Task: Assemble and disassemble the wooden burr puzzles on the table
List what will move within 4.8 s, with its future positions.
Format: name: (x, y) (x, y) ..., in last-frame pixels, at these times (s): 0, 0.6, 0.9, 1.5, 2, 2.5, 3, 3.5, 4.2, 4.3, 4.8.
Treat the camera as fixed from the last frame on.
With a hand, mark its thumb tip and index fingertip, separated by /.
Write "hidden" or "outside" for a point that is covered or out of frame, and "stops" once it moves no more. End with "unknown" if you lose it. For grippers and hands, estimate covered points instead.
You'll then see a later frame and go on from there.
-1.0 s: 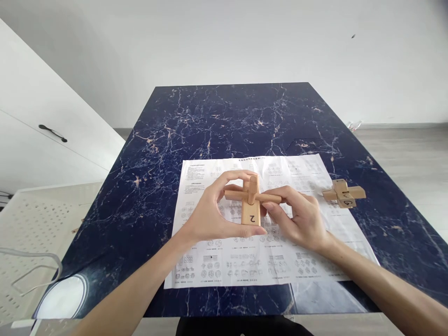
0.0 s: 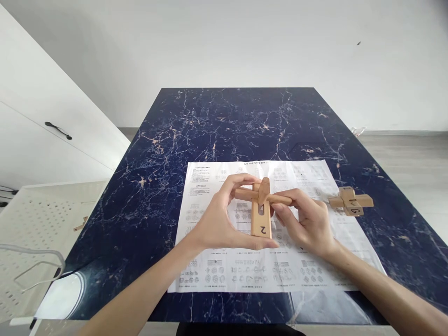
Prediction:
wooden notched piece marked 1: (264, 192) (265, 203) (264, 197) (259, 196) (257, 206) (257, 215) (257, 218) (257, 216) (267, 211) (268, 207) (270, 199)
wooden notched piece marked 3: (265, 197) (259, 206) (263, 199) (257, 201) (251, 210) (266, 204) (265, 206) (268, 205) (258, 217) (259, 218) (261, 207)
left hand: (274, 258)/(258, 182) (278, 252)/(266, 182) (282, 254)/(269, 186) (281, 247)/(262, 185) (266, 225)/(265, 191) (262, 223)/(270, 186) (266, 225)/(271, 188) (273, 223)/(272, 187) (272, 224)/(280, 196) (271, 225)/(281, 195) (264, 218)/(268, 184)
right hand: (274, 202)/(270, 204) (272, 207)/(265, 207) (274, 200)/(269, 200) (265, 205)/(260, 205) (273, 204)/(262, 186) (264, 205)/(272, 220) (266, 204)/(276, 226) (271, 222)/(266, 194) (264, 217)/(264, 188) (265, 213)/(266, 186) (272, 204)/(271, 182)

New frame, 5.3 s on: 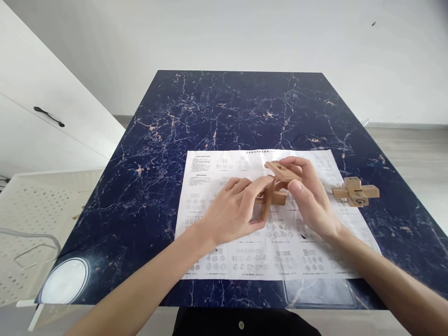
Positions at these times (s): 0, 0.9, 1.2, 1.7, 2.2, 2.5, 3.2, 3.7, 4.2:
wooden slotted piece marked 2: (267, 201) (260, 190) (253, 186) (267, 198) (274, 177) (280, 172) (311, 152) (294, 157) (293, 159)
wooden notched piece marked 1: (283, 174) (272, 174) (283, 169) (283, 169) (283, 169) (283, 169) (283, 169) (283, 169) (266, 184)
wooden notched piece marked 3: (275, 198) (258, 188) (257, 182) (270, 195) (263, 183) (260, 180) (241, 172) (245, 174) (249, 172)
left hand: (266, 211)/(274, 180) (268, 213)/(259, 168) (261, 206)/(253, 164) (273, 224)/(275, 182) (262, 188)/(258, 183) (261, 182)/(256, 186) (239, 175)/(235, 175) (238, 181)/(238, 180) (258, 195)/(254, 185)
right hand: (288, 179)/(280, 166) (271, 181)/(276, 160) (276, 174)/(281, 154) (259, 208)/(253, 190) (276, 189)/(268, 188) (282, 180)/(270, 180) (300, 158)/(307, 144) (294, 159)/(288, 163) (296, 154)/(288, 170)

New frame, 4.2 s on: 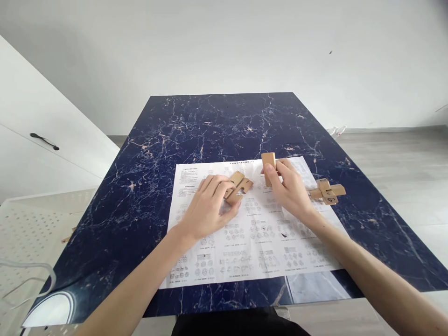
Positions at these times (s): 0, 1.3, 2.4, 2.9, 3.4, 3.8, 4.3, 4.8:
wooden slotted piece marked 2: (269, 168) (243, 192) (198, 169) stops
wooden notched piece marked 1: (242, 190) (228, 182) (188, 170) (186, 174) stops
wooden notched piece marked 3: (233, 182) (219, 178) (178, 172) (176, 176) stops
pale wooden piece marked G: (328, 195) (328, 195) (328, 195) (328, 195) (328, 194) (327, 192) (272, 196) (226, 194)
pale wooden notched bar: (324, 188) (324, 188) (324, 188) (324, 188) (323, 188) (323, 188) (268, 191) (223, 191)
pale wooden notched bar: (332, 191) (332, 191) (332, 191) (332, 191) (330, 191) (328, 191) (273, 192) (228, 192)
left hand: (240, 201)/(236, 193) (248, 217)/(257, 200) (224, 190)/(210, 168) (234, 200)/(235, 182) (234, 204)/(237, 189) (235, 208)/(239, 191) (237, 207)/(239, 193) (212, 176)/(248, 190)
right hand: (268, 164)/(266, 177) (250, 181)/(248, 177) (251, 182)/(249, 179) (252, 182)/(250, 182) (287, 189)/(280, 183) (319, 201)/(325, 181) (273, 206)/(273, 180) (234, 207)/(231, 179)

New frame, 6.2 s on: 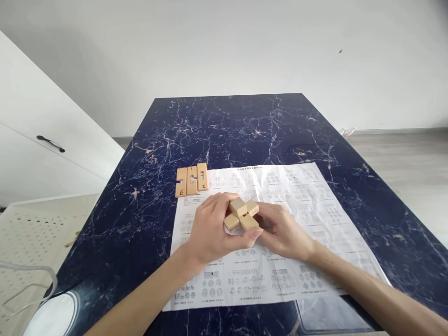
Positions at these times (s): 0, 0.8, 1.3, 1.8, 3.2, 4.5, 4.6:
pale wooden piece marked G: (242, 210) (242, 211) (238, 203) (241, 210) (242, 204) (256, 206) (254, 208)
pale wooden notched bar: (247, 220) (249, 224) (249, 217) (249, 229) (247, 221) (250, 206) (248, 210)
left hand: (258, 226)/(243, 207) (266, 230)/(241, 202) (264, 219)/(238, 200) (265, 237)/(242, 202) (264, 226)/(239, 198) (267, 229)/(241, 182) (271, 231)/(247, 187)
right hand: (245, 223)/(252, 231) (245, 226)/(247, 233) (253, 219)/(250, 225) (250, 226)/(247, 234) (247, 217)/(251, 225) (257, 199)/(255, 208) (253, 204)/(253, 210)

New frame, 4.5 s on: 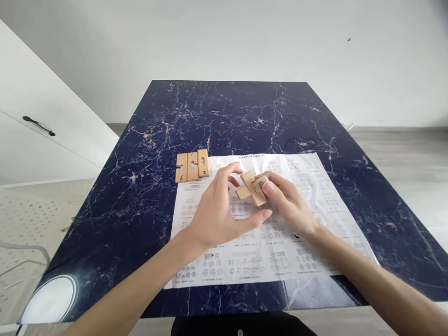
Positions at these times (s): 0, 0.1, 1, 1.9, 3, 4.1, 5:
pale wooden piece marked G: (259, 188) (257, 190) (249, 186) (241, 183) (249, 185) (257, 191) (258, 194)
pale wooden notched bar: (253, 189) (251, 193) (253, 196) (246, 199) (250, 198) (250, 195) (251, 199)
pale wooden notched bar: (247, 190) (245, 196) (254, 188) (252, 187) (253, 188) (243, 196) (243, 199)
left hand: (268, 213)/(243, 166) (271, 215)/(249, 172) (267, 211)/(254, 178) (250, 183)/(250, 183) (265, 214)/(251, 174) (266, 216)/(255, 176) (264, 218)/(256, 182)
right hand: (260, 182)/(256, 193) (256, 187)/(254, 195) (258, 190)/(256, 187) (251, 196)/(250, 190) (257, 195)/(253, 184) (258, 197)/(252, 183) (255, 201)/(255, 192)

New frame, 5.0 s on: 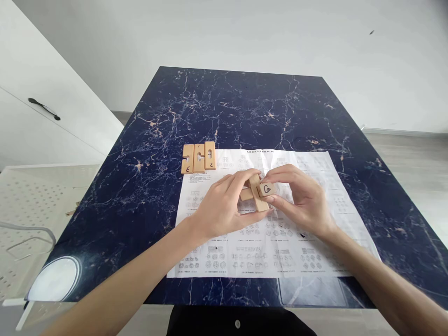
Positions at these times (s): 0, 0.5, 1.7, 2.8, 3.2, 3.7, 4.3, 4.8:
pale wooden piece marked G: (267, 189) (263, 181) (254, 169) (260, 173) (250, 162) (245, 170) (246, 178) (247, 179)
pale wooden notched bar: (259, 194) (256, 187) (211, 175) (185, 184) stops
pale wooden notched bar: (251, 193) (249, 187) (250, 177) (263, 190) (263, 168) (256, 171) (254, 174) (267, 190)
left hand: (271, 214)/(266, 176) (275, 209)/(263, 168) (223, 188)/(207, 161) (254, 178)/(244, 200) (253, 174)/(245, 188) (253, 181)/(237, 199) (259, 179)/(250, 212) (270, 197)/(254, 214)
right hand: (264, 196)/(264, 187) (265, 186)/(260, 182) (263, 174)/(258, 179) (270, 179)/(258, 184) (265, 178)/(259, 184) (258, 182)/(255, 185) (260, 186)/(256, 186) (258, 188)/(256, 190)

